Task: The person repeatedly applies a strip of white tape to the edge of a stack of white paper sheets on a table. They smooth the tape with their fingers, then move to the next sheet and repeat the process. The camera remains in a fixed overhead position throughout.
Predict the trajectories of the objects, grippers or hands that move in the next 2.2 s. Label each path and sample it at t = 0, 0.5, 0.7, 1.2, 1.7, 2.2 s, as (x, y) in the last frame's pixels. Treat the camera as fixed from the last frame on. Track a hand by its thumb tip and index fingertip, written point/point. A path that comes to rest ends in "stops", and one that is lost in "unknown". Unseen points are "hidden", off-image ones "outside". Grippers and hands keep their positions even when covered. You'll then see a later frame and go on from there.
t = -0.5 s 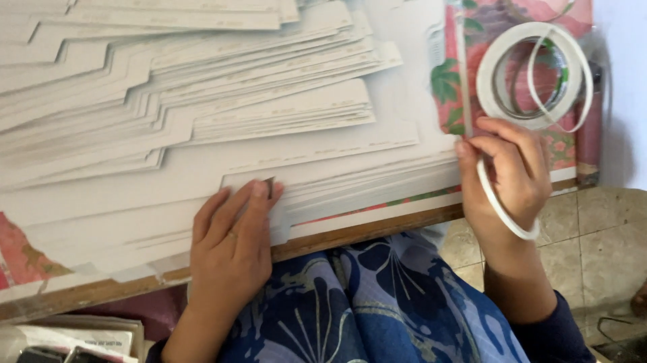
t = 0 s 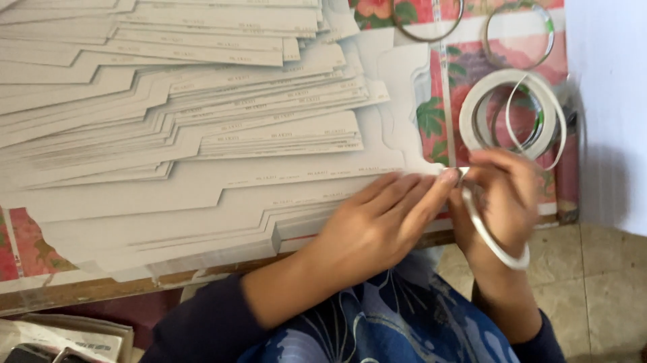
thin white tape roll: (492, 230) (466, 228) (422, 276) (357, 234) (493, 205) (513, 216)
small cutting blade: (458, 176) (367, 169) (397, 172) (270, 193) (277, 189) hidden
white die-cut paper sheet: (238, 189) (205, 184) (218, 178) stops
white die-cut paper sheet: (253, 214) (253, 214) (253, 214) (253, 214) (253, 214) (255, 197)
left hand: (422, 207)/(453, 181) (358, 208)/(364, 167) (383, 206)/(387, 169) (245, 221)/(263, 194) (271, 209)/(275, 187) (400, 179)/(427, 157)
right hand: (453, 178)/(463, 176) (425, 177)/(430, 163) (380, 228)/(387, 221) (303, 181)/(307, 191) (449, 151)/(459, 153) (468, 160)/(476, 155)

